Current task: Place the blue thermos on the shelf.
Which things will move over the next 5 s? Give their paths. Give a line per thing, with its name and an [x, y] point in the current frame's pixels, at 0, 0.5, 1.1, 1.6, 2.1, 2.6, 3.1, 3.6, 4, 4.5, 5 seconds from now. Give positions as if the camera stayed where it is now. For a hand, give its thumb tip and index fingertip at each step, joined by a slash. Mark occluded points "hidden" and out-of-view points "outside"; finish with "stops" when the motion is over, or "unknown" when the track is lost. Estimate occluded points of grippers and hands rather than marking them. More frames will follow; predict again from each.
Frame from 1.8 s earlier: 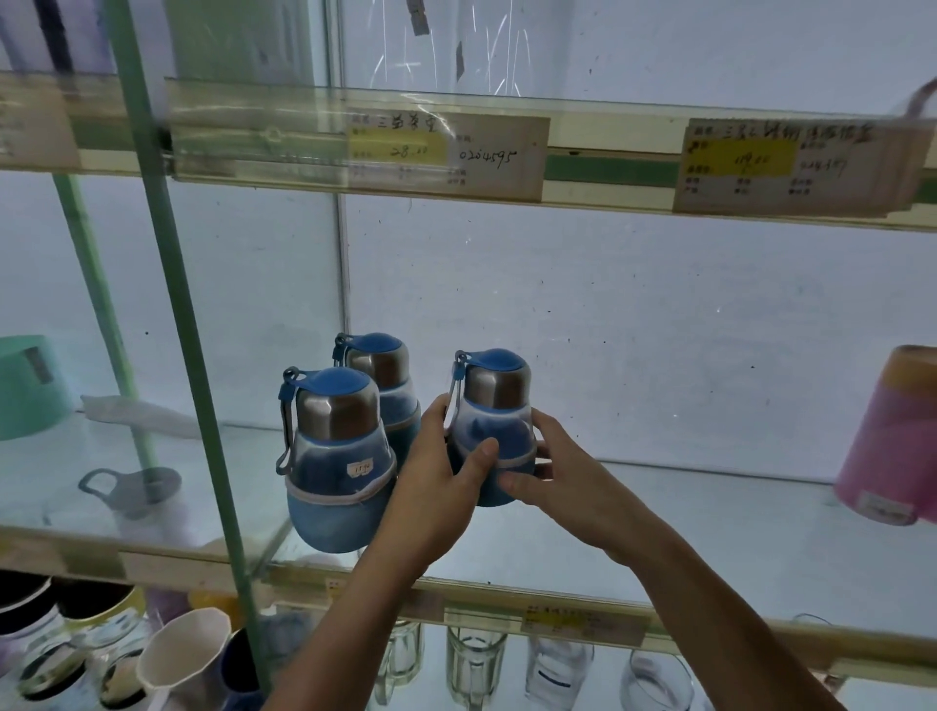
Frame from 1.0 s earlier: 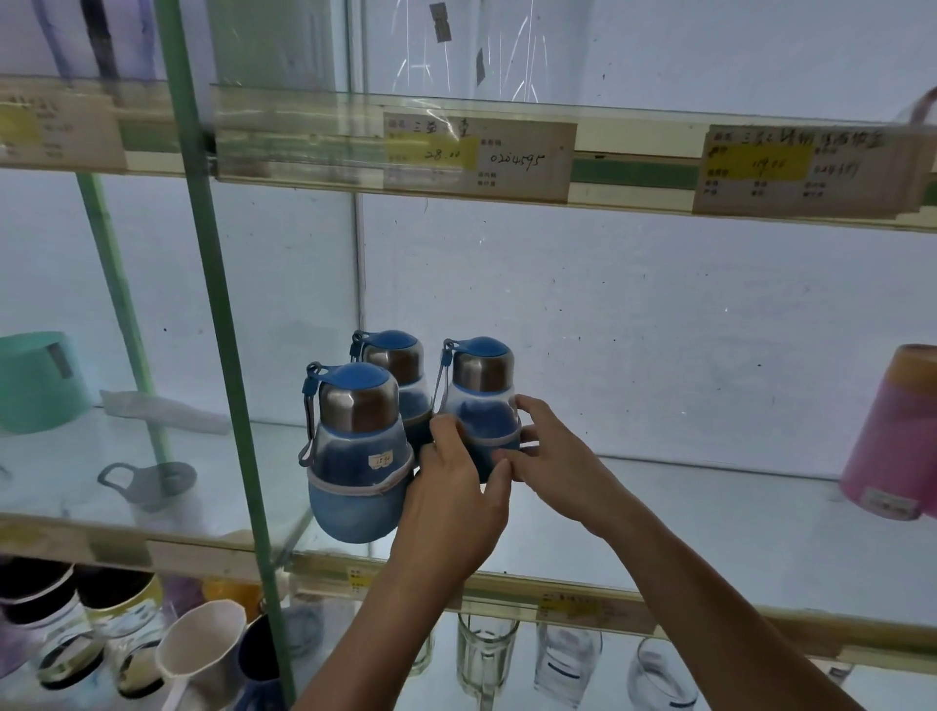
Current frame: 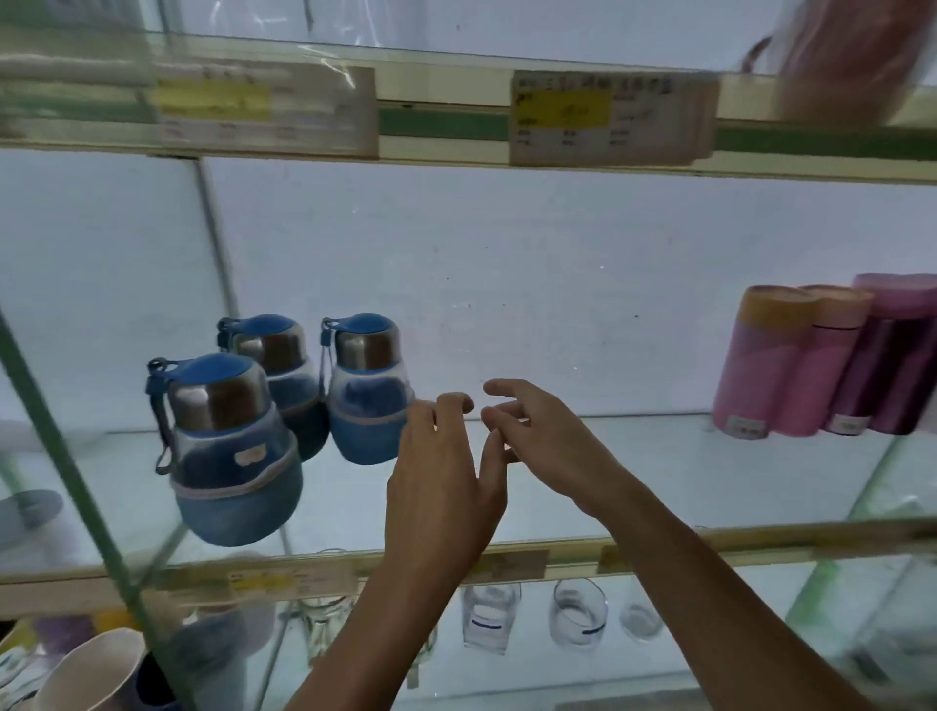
left hand: [501, 423]/[471, 392] [797, 452]/[750, 410] outside outside outside outside outside outside outside outside outside
right hand: [486, 403]/[483, 379] [781, 441]/[756, 420] outside outside outside outside outside outside outside outside outside

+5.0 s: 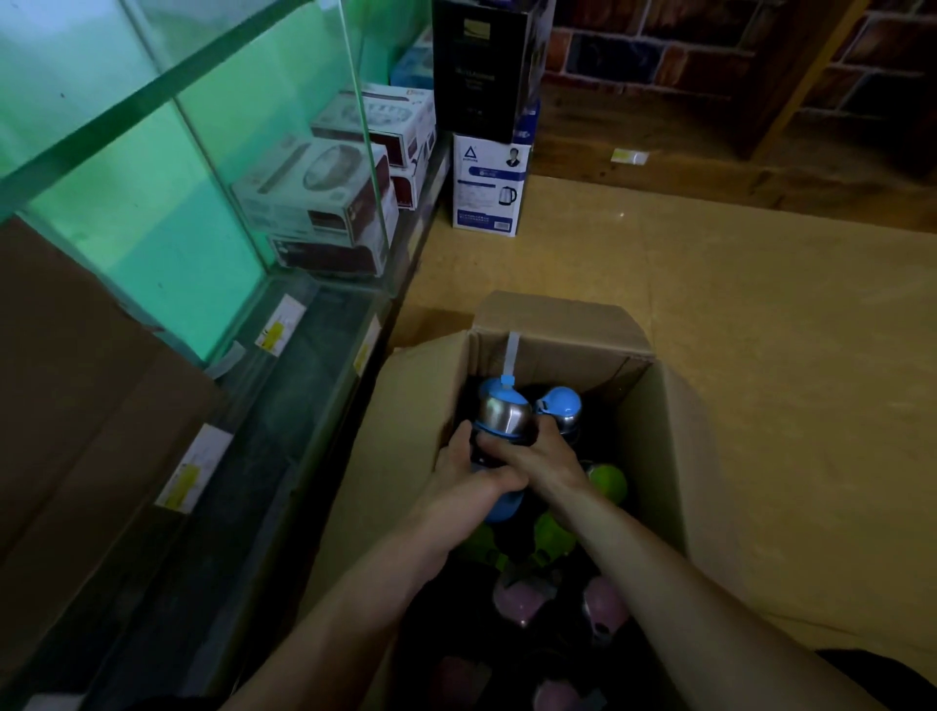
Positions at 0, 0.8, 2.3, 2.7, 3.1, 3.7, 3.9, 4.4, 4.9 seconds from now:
blue thermos with steel cap: [502, 444] [498, 492] [544, 442] [550, 420] [566, 396] hidden hidden hidden hidden
left hand: [521, 479]/[495, 423] [487, 383]/[508, 392] [552, 452]/[530, 408] [552, 449]/[521, 413] [558, 470]/[527, 427] [779, 316]/[656, 292] unknown
right hand: [474, 435]/[507, 423] [500, 492]/[506, 433] [547, 434]/[533, 417] [545, 438]/[531, 442] [554, 446]/[536, 439] [806, 300]/[661, 350] unknown

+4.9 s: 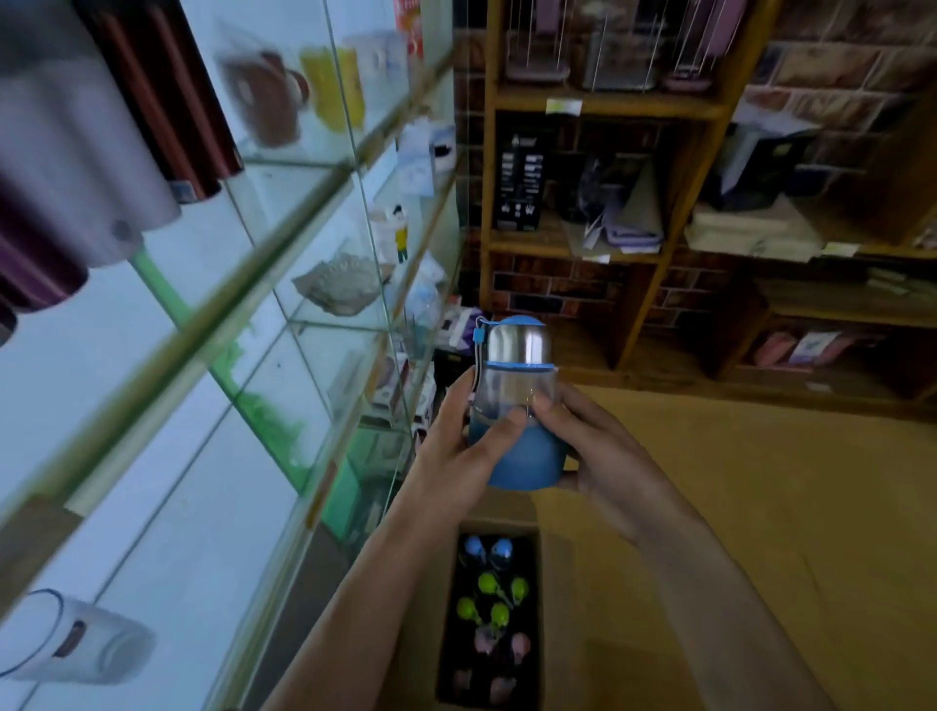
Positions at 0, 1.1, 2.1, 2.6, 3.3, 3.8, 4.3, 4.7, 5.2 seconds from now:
blue thermos with steel cap: [517, 403] [248, 258] outside hidden hidden hidden hidden hidden hidden
left hand: [521, 408]/[507, 360] [254, 278]/[239, 157] outside unknown
right hand: [535, 395]/[517, 375] [286, 244]/[300, 196] outside unknown

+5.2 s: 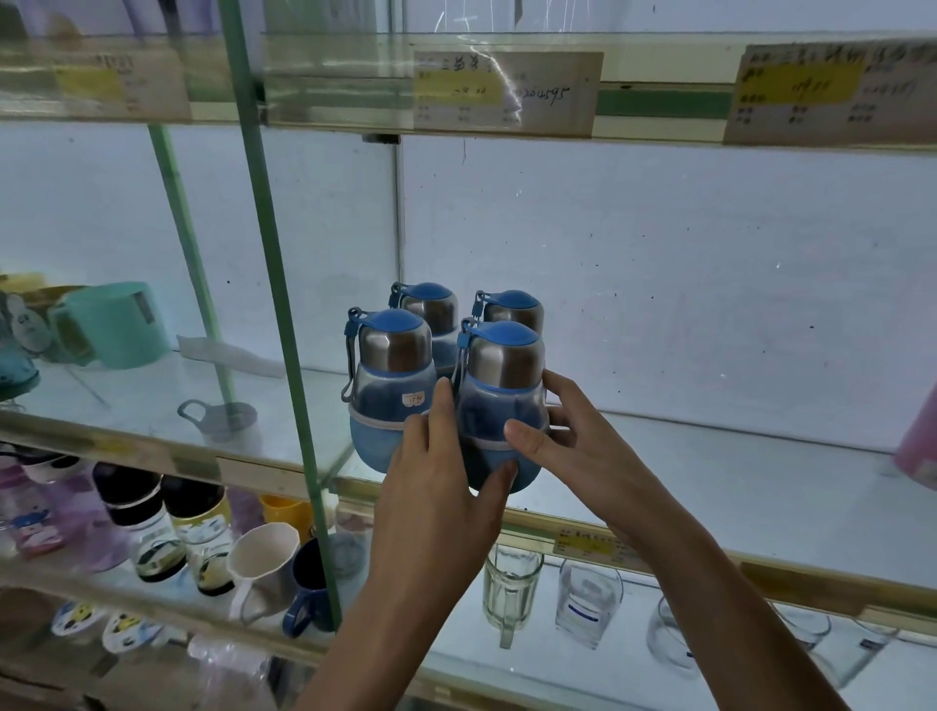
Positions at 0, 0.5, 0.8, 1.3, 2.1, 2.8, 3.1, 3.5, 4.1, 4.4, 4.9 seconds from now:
left hand: [512, 458]/[439, 367] [521, 447]/[463, 360] [551, 433]/[523, 376] [802, 490]/[799, 445] outside outside outside outside outside outside outside
right hand: [509, 425]/[526, 366] [508, 420]/[526, 367] [555, 423]/[558, 383] [800, 487]/[784, 444] outside outside outside outside outside outside outside

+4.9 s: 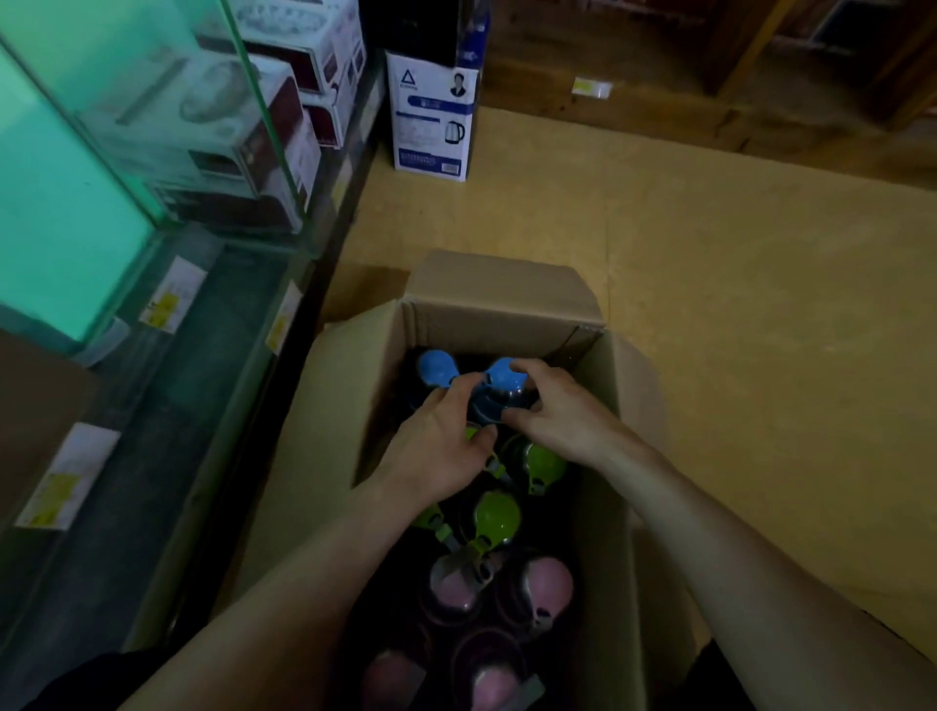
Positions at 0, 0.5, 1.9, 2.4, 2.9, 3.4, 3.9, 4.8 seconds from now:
blue thermos with steel cap: [502, 388] [498, 389] [523, 410] [516, 423] [483, 417] [478, 452] outside hidden
left hand: [492, 425]/[479, 367] [480, 422]/[467, 371] [492, 364]/[519, 351] [460, 369]/[508, 376] [434, 397]/[454, 369] [419, 429]/[461, 408] [330, 661]/[439, 556] unknown
right hand: [499, 409]/[509, 356] [503, 415]/[507, 351] [533, 346]/[549, 331] [519, 436]/[532, 355] [492, 438]/[483, 385] [471, 469]/[481, 408] unknown

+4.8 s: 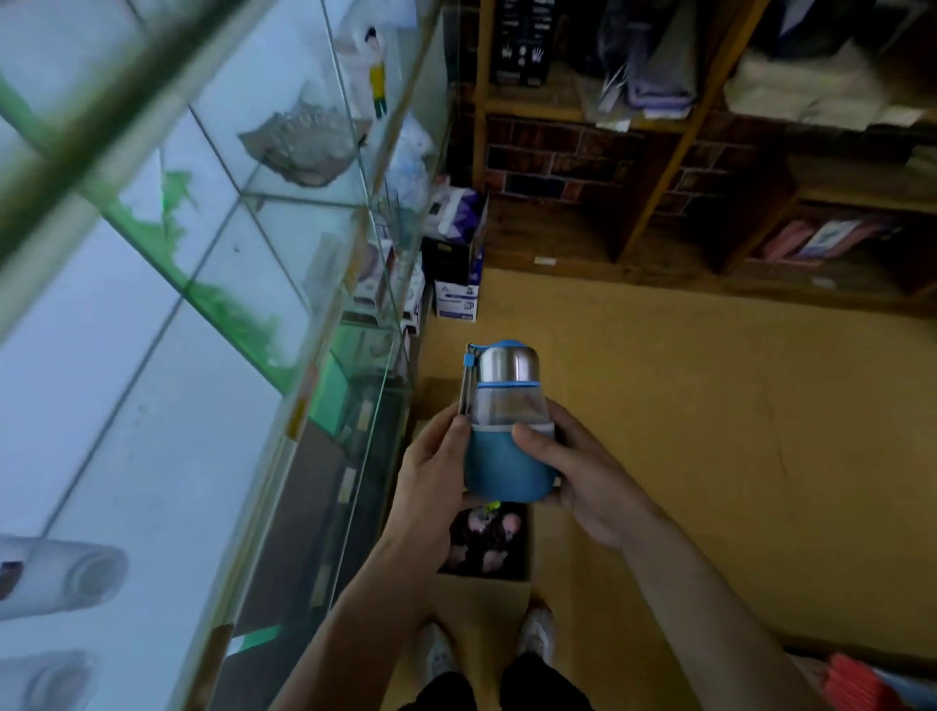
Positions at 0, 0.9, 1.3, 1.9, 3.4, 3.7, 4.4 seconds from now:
blue thermos with steel cap: [508, 422] [453, 99] hidden hidden hidden hidden hidden
left hand: [464, 411]/[486, 399] [408, 124]/[391, 43] outside unknown
right hand: [513, 426]/[508, 397] [466, 147]/[444, 62] outside unknown

